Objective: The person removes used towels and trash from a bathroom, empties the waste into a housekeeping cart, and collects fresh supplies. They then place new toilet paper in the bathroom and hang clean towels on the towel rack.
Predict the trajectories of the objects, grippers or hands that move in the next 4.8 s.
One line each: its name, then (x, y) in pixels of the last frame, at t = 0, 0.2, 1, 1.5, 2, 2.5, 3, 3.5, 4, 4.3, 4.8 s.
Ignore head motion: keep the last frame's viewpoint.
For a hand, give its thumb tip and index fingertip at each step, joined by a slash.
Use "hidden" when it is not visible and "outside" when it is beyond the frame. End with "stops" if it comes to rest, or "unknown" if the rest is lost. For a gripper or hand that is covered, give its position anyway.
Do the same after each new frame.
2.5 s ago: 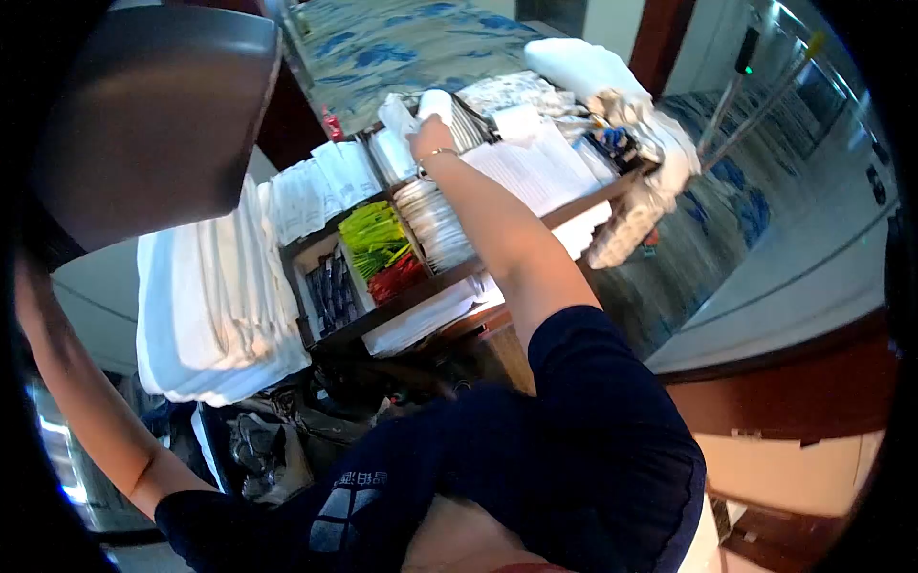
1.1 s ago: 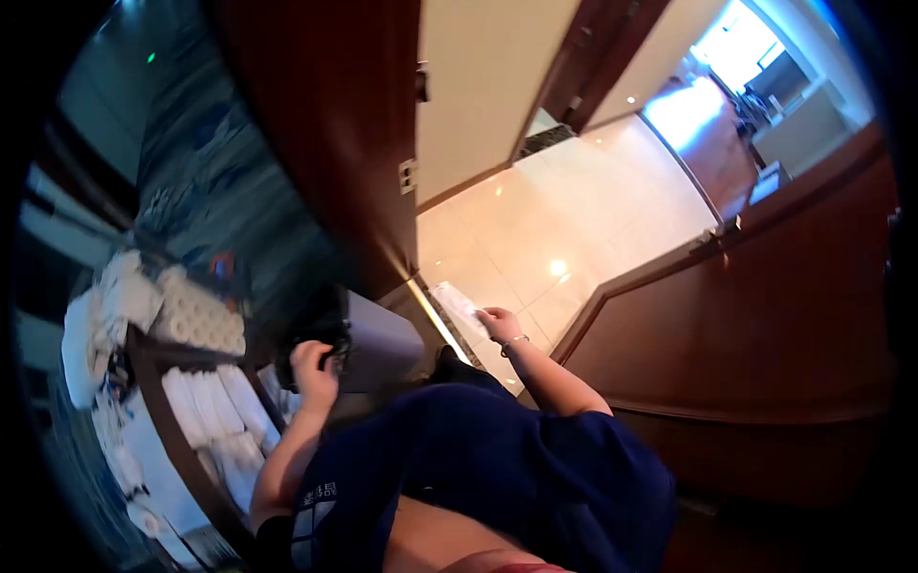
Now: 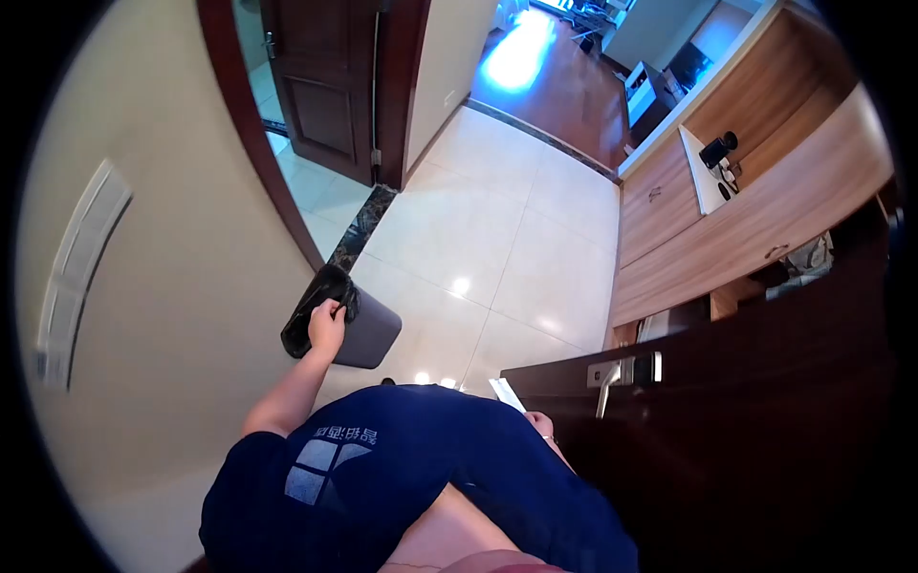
gray trash bin with black liner: (349, 321) (370, 256) (315, 152) (243, 135) (184, 146) (157, 134) (131, 146) (120, 193) (112, 196) (116, 188) (116, 188)
long white amenity packets: (508, 395) (523, 365) (396, 95) (299, 51) (236, 66) (190, 73) (159, 80) (141, 111) (134, 110) (131, 111) (118, 120)
left hand: (343, 309)/(337, 310) (364, 224)/(359, 226) (297, 120)/(293, 126) (227, 110)/(225, 115) (168, 124)/(166, 128) (142, 121)/(141, 123) (118, 136)/(118, 139) (110, 182)/(110, 185) (107, 181)/(105, 186) (109, 167)/(112, 167) (143, 125)/(139, 134)
right hand: (525, 413)/(526, 414) (537, 384)/(538, 389) (412, 91)/(412, 94) (312, 44)/(310, 48) (242, 61)/(243, 64) (237, 74)/(240, 75) (162, 74)/(163, 74) (138, 104)/(142, 102) (132, 102)/(134, 102) (133, 102)/(134, 103) (119, 111)/(117, 116)

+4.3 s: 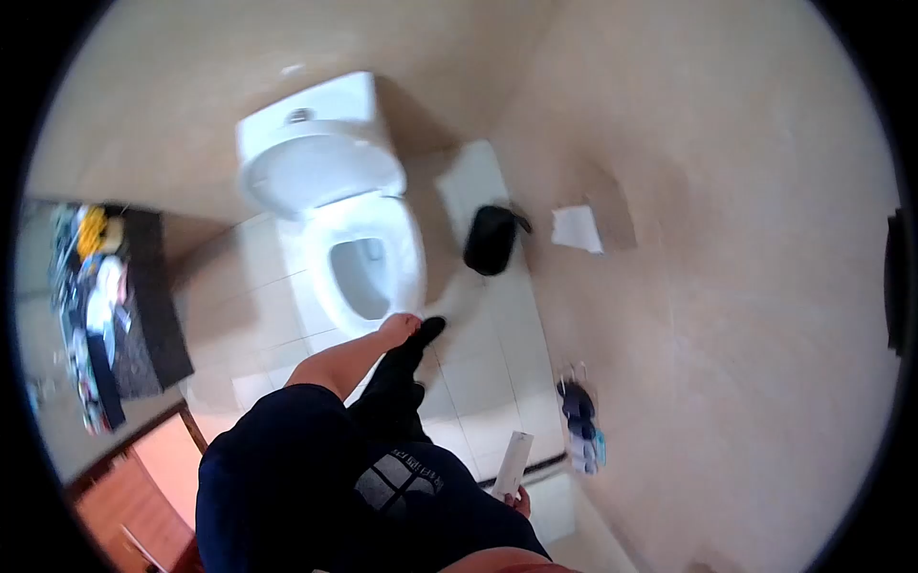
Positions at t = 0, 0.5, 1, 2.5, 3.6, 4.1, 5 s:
long white amenity packets: (512, 466) (342, 493) (147, 506) (71, 357) hidden (63, 395) hidden
amenity box drawer: hidden hidden (87, 489) (68, 364) (61, 392) (61, 392) (69, 352)
left hand: (417, 320)/(419, 324) (256, 487)/(248, 471) (239, 538)/(236, 532) (82, 470)/(81, 466) unknown
right hand: (506, 494)/(517, 487) (373, 517)/(369, 502) (162, 524)/(154, 511) (71, 362)/(73, 353) (66, 440)/(66, 438) (66, 400)/(66, 402) (68, 359)/(70, 356)

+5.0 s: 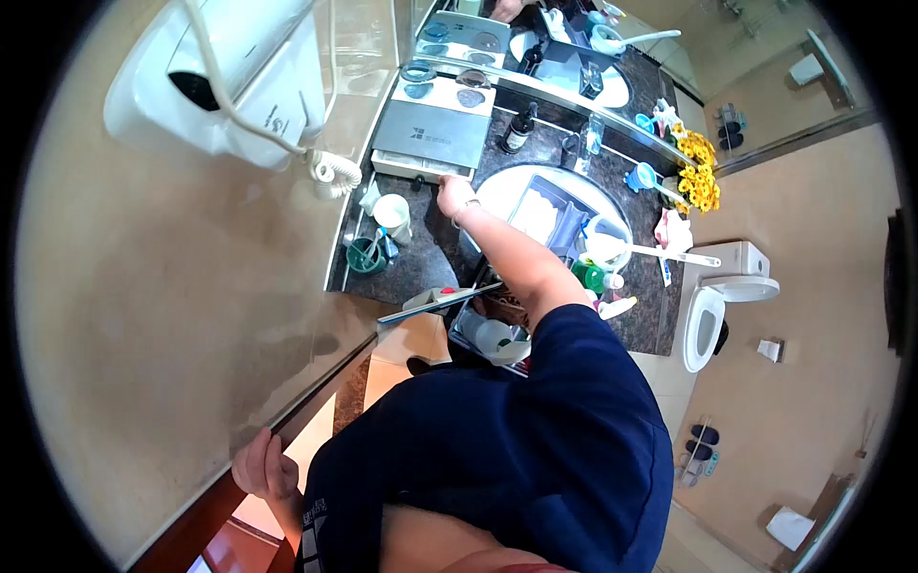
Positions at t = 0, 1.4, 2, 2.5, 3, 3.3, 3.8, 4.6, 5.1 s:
thin dark comb: hidden (687, 343) (672, 336) (635, 270) (469, 129) hidden hidden hidden hidden
cleaning caddy with bottles and brushes: (542, 265) (542, 265) (542, 265) (542, 265) (542, 265) (542, 265) (538, 275) (543, 279) (580, 293)
blue and white toothpaste tube: (664, 268) (664, 268) (664, 268) (664, 268) (664, 268) (664, 268) (665, 258) (679, 251) (679, 251)
left hand: (266, 447)/(274, 438) (600, 351)/(602, 323) (585, 377)/(586, 360) (518, 368)/(529, 358) (444, 362)/(453, 354) (509, 336)/(521, 331) (583, 295)/(570, 270) (597, 279)/(598, 280) (627, 298)/(625, 309)
right hand: (441, 185)/(440, 184) (649, 387)/(647, 385) (671, 350)/(675, 347) (641, 301)/(640, 292) (487, 148)/(494, 130) (638, 263)/(636, 256) (686, 277)/(702, 246) (688, 286)/(700, 268) (654, 402)/(659, 392)

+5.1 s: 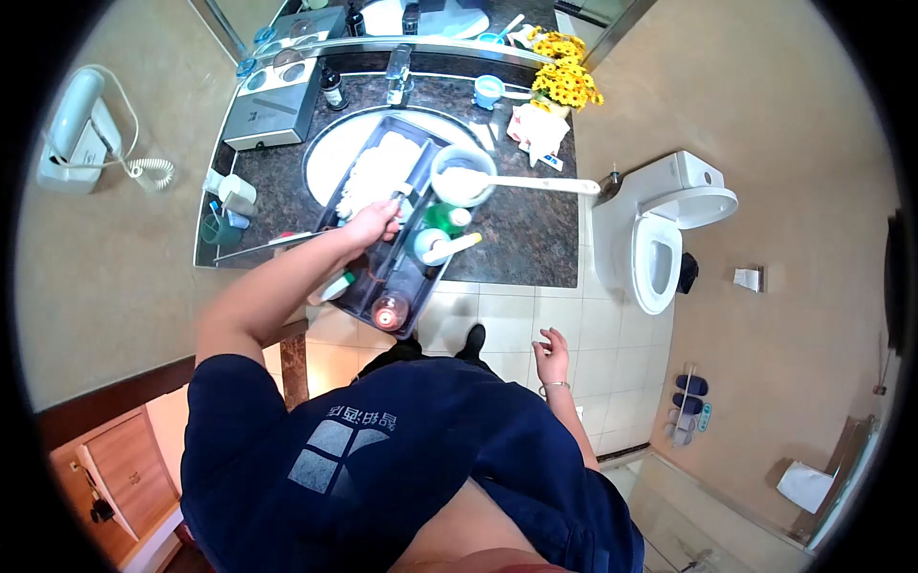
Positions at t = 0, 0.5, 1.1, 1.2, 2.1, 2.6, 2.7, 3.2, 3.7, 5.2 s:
cleaning caddy with bottles and brushes: (402, 222) (534, 256) (576, 257) (554, 268) (554, 268) (554, 268) (554, 268) hidden hidden hidden
left hand: (398, 203)/(402, 217) (562, 240)/(564, 256) (599, 248)/(589, 242) (599, 302)/(599, 281) (214, 452)/(227, 453) (204, 476)/(206, 471) (208, 468)/(210, 465) (119, 379)/(122, 376) (107, 328)/(108, 327) unknown
right hand: (534, 344)/(541, 332) (608, 388)/(615, 379) (588, 388)/(591, 380) (577, 388)/(578, 380) (374, 421)/(390, 421) (264, 391)/(272, 384) (263, 382)/(270, 377) (205, 361)/(212, 364) (149, 259)/(155, 263) unknown

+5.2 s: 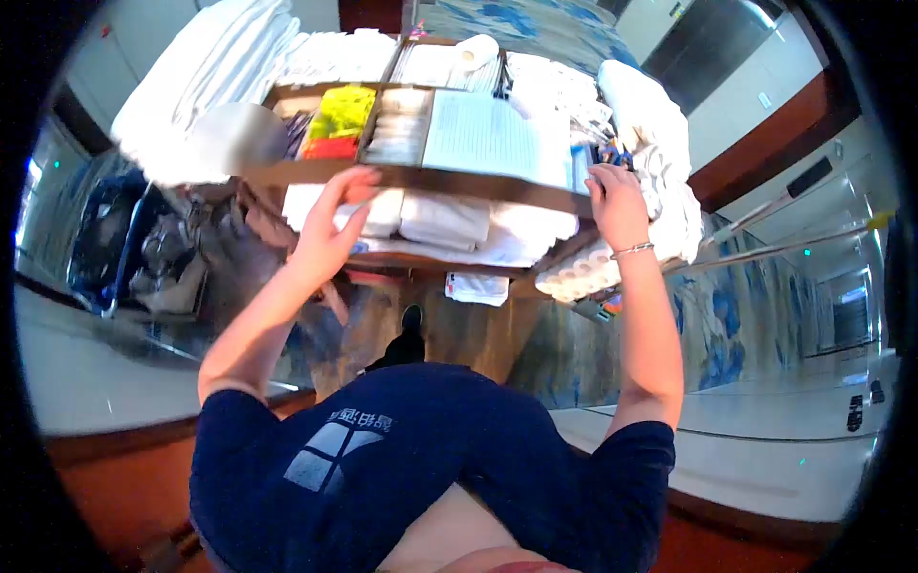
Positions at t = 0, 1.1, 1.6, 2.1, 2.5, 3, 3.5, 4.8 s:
white toilet paper roll: (475, 53) (485, 69) (416, 284) (406, 242) (385, 333) (532, 549) outside outside
flat printed white packet: hidden (544, 67) (385, 266) (461, 404) (508, 477) (544, 530) outside outside
folded white hand towel: (445, 219) (445, 219) (442, 221) (435, 229) (484, 435) outside outside outside
left hand: (365, 208)/(367, 173) (458, 69)/(469, 60) (423, 310)/(412, 268) (407, 270)/(407, 233) (386, 345)/(390, 324) (514, 546)/(537, 536) outside outside
right hand: (592, 185)/(594, 173) (547, 64)/(543, 69) (462, 228)/(464, 206) (460, 246)/(465, 241) (505, 464)/(502, 460) outside outside outside

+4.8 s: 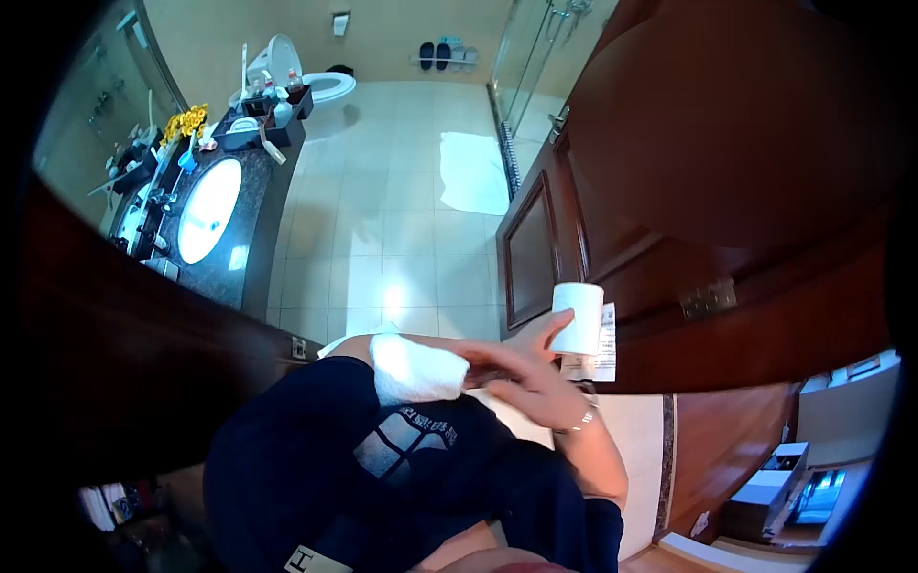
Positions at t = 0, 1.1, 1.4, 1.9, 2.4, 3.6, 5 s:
white toilet paper roll: (577, 318) (447, 83) (464, 68) (377, 20) (282, 33) (268, 44) (268, 44)
flat printed white packet: (598, 348) (426, 80) (400, 56) (337, 32) (305, 43) (357, 22) hidden
folded white hand towel: (413, 367) (359, 140) (345, 96) (335, 46) (303, 44) (300, 40) outside
left hand: (567, 307)/(586, 308) (449, 94)/(438, 75) (397, 55)/(397, 49) (328, 34)/(311, 36) (292, 45)/(288, 45) (320, 38)/(320, 38) outside
right hand: (490, 384)/(467, 349) (457, 91)/(452, 72) (472, 71)/(473, 61) (381, 19)/(377, 11) (282, 33)/(282, 24) (361, 19)/(366, 16) outside

